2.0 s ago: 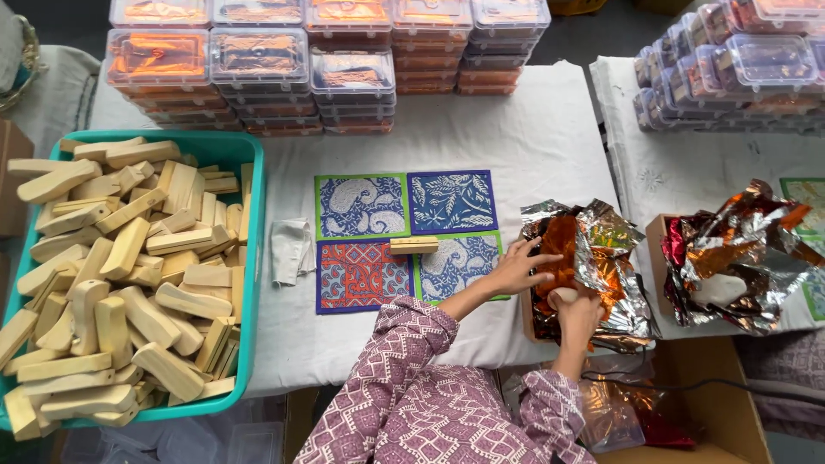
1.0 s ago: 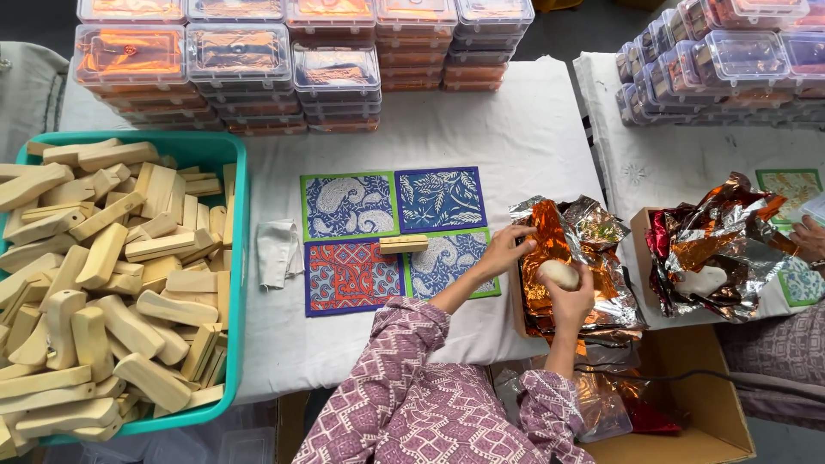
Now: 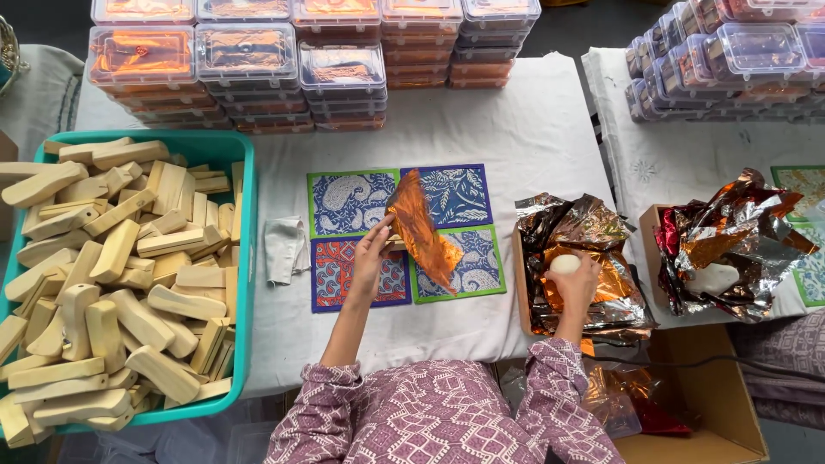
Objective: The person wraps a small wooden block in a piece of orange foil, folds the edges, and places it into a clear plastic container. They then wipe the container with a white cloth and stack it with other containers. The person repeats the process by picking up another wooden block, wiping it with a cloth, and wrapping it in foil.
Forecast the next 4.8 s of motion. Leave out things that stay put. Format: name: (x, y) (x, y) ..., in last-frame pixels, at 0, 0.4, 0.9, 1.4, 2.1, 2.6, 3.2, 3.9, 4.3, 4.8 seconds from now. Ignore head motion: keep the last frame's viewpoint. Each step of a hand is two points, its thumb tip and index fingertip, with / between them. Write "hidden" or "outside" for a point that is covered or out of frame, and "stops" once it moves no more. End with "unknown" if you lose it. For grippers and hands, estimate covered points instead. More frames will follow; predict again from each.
orange and silver foil sheet: (421, 229) (423, 244) (409, 217) (414, 199) (402, 212) (382, 219) (400, 232) (406, 221) (410, 246) (410, 251)
small wooden block: (398, 244) (398, 244) (398, 244) (398, 244) hidden hidden (463, 213) (411, 253) stops
left hand: (386, 229)/(393, 215) (386, 233)/(395, 220) (386, 229)/(379, 208) (383, 240)/(373, 221) (378, 238)/(361, 225) (366, 242)/(344, 236) (389, 258)/(352, 239) (398, 262)/(386, 241) (399, 258)/(401, 236) (397, 266)/(398, 245)
right hand: (547, 273)/(577, 251) (540, 266)/(588, 256) (493, 240)/(515, 228) (427, 229)/(429, 220) (463, 212)/(451, 207) (421, 248)/(416, 236) (455, 232)/(466, 210) (417, 265)/(411, 243) (417, 262)/(414, 237) (418, 265)/(418, 243)

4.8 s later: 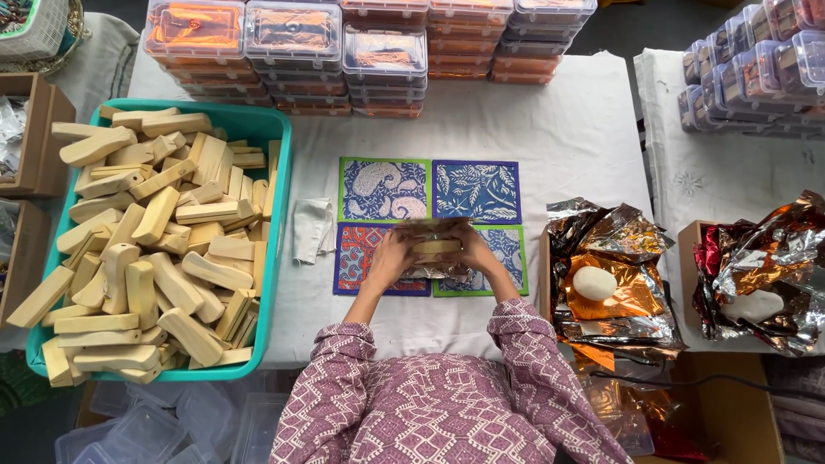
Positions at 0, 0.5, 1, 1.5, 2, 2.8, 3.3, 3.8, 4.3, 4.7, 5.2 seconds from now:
orange and silver foil sheet: (433, 244) (437, 245) (433, 241) (434, 224) (429, 240) stops
left hand: (419, 258)/(422, 237) (417, 257)/(422, 239) (420, 262)/(424, 236) (422, 264)/(425, 237) (419, 264)/(418, 241) (432, 285)/(428, 274) (433, 272)/(428, 264) (433, 260)/(430, 249) (430, 265)/(423, 247) (425, 256)/(423, 245) (423, 260)/(419, 249)
right hand: (440, 258)/(442, 236) (439, 261)/(446, 236) (440, 267)/(443, 235) (441, 263)/(446, 236) (443, 263)/(444, 233) (443, 263)/(442, 235) (442, 264)/(446, 242) (440, 277)/(442, 238) (449, 263)/(449, 239) stops

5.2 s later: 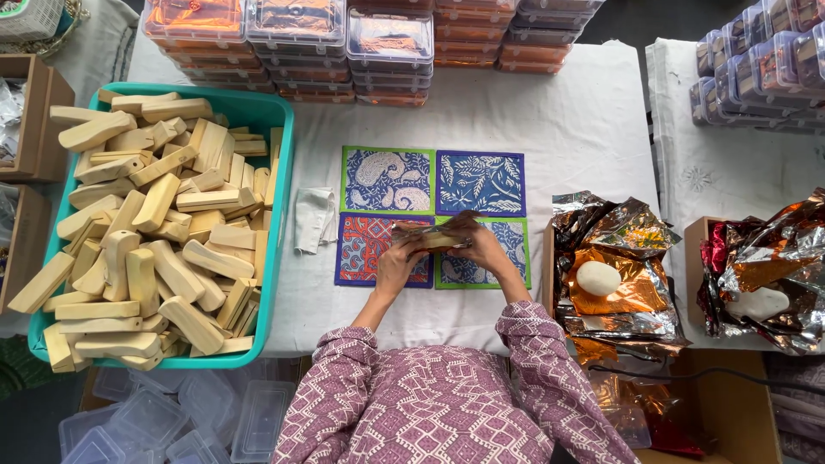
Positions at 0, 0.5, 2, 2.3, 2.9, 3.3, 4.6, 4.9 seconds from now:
orange and silver foil sheet: (436, 236) (435, 237) (438, 237) (439, 236) (442, 229) (445, 235) (437, 215) (438, 208)
left hand: (425, 252)/(421, 241) (420, 246)/(414, 236) (433, 256)/(438, 241) (432, 255)/(434, 245) (436, 252)/(436, 242) (436, 254)/(437, 241) (435, 242)/(436, 224) (435, 235)/(436, 218)
right hand: (449, 254)/(446, 229) (456, 241)/(455, 231) (454, 236)/(455, 230) (461, 227)/(460, 221) (470, 236)/(480, 225) (470, 241)/(478, 226) (446, 242)/(447, 219) (446, 237)/(450, 217)

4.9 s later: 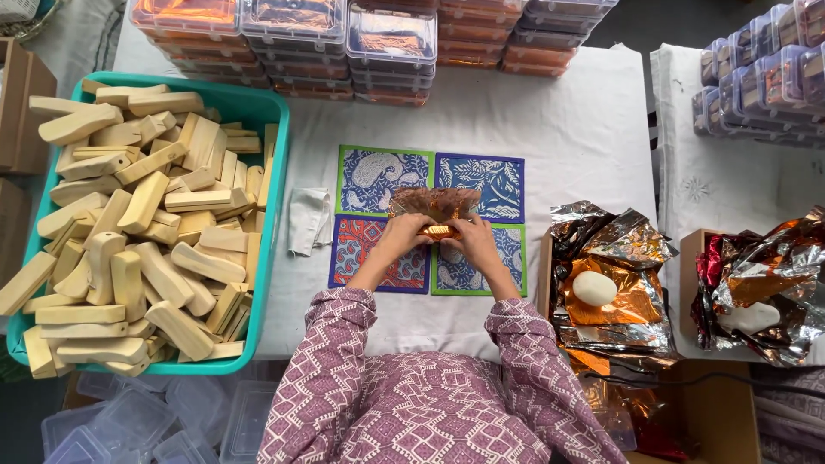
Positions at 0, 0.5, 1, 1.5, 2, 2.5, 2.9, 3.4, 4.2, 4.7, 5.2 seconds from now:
orange and silver foil sheet: (436, 213) (435, 207) (433, 206) (433, 211) (431, 207) (430, 221) (433, 222) (438, 218) (442, 229) (439, 233) (435, 230)
left hand: (432, 240)/(433, 222) (434, 237)/(433, 215) (427, 239)/(429, 208) (427, 230)/(422, 210) (423, 204)/(408, 159) (434, 218)/(428, 181) (425, 218)/(432, 207) (423, 217)/(424, 187) (418, 223)/(429, 216) (414, 233)/(426, 222) (413, 229)/(426, 217)
right hand: (443, 242)/(447, 222) (441, 233)/(445, 211) (441, 227)/(445, 212) (443, 228)/(445, 211) (443, 228)/(446, 213) (447, 229)/(449, 213) (445, 228)/(445, 212) (448, 220)/(482, 188) (461, 231)/(449, 218) (461, 228)/(451, 220) (458, 242)/(449, 219)

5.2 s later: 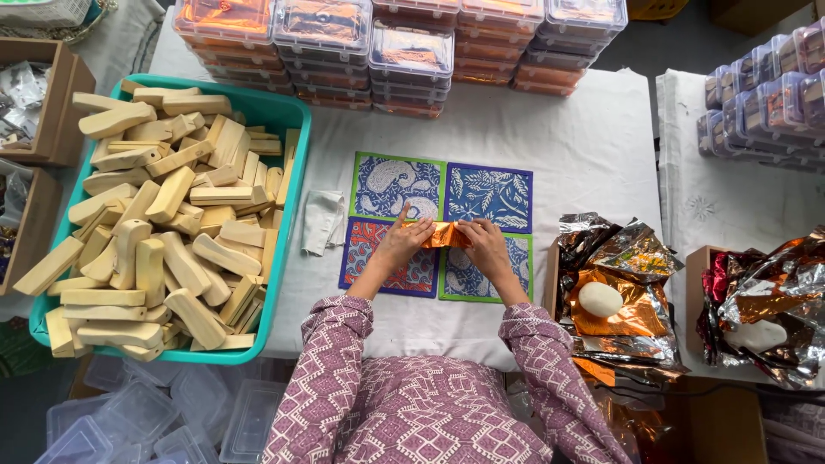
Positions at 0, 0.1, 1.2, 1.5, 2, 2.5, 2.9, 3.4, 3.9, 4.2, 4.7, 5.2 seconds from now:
left hand: (422, 233)/(435, 222) (422, 234)/(435, 221) (415, 223)/(417, 218) (417, 210)/(413, 191) (442, 231)/(439, 227) (444, 227)/(443, 223) (444, 227)/(443, 222) (442, 222)/(442, 218) (442, 226)/(442, 221) (428, 235)/(437, 217) (429, 228)/(439, 216) (429, 242)/(434, 217)
right hand: (465, 247)/(457, 224) (464, 243)/(455, 223) (458, 228)/(452, 219) (457, 227)/(453, 219) (459, 225)/(455, 217) (489, 215)/(496, 211) (474, 220)/(493, 205) (446, 239)/(447, 217) (448, 237)/(446, 217) (447, 238)/(446, 218) (448, 238)/(447, 217) (470, 220)/(482, 207)

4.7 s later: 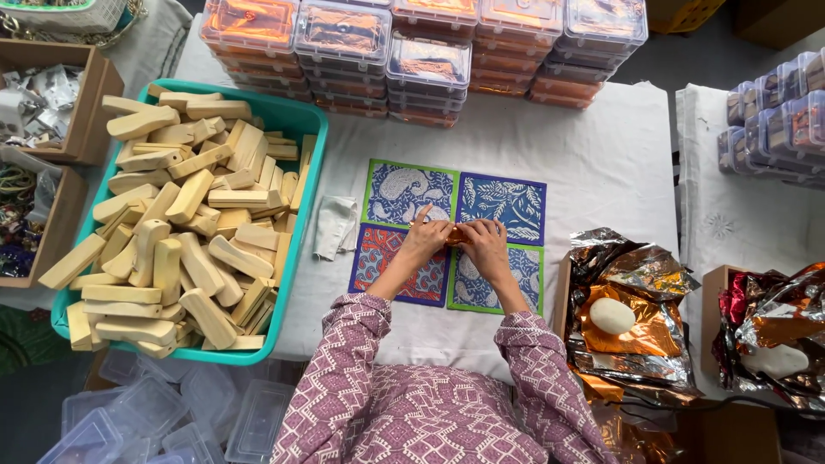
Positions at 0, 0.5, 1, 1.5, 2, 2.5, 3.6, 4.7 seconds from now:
orange and silver foil sheet: (455, 236) (459, 232) (463, 243) (450, 247) (457, 248) (448, 202) (435, 128) (433, 129)
left hand: (441, 234)/(451, 222) (441, 248)/(446, 223) (444, 258)/(450, 231) (441, 260)/(445, 237) (444, 262)/(449, 236) (430, 218)/(435, 191) (425, 133)/(431, 114) (456, 268)/(454, 243)
right hand: (461, 245)/(459, 224) (483, 227)/(495, 215) (498, 222)/(513, 207) (461, 257)/(449, 226) (460, 265)/(460, 234) (469, 251)/(494, 228) (476, 241)/(491, 226) (475, 245)/(489, 230)

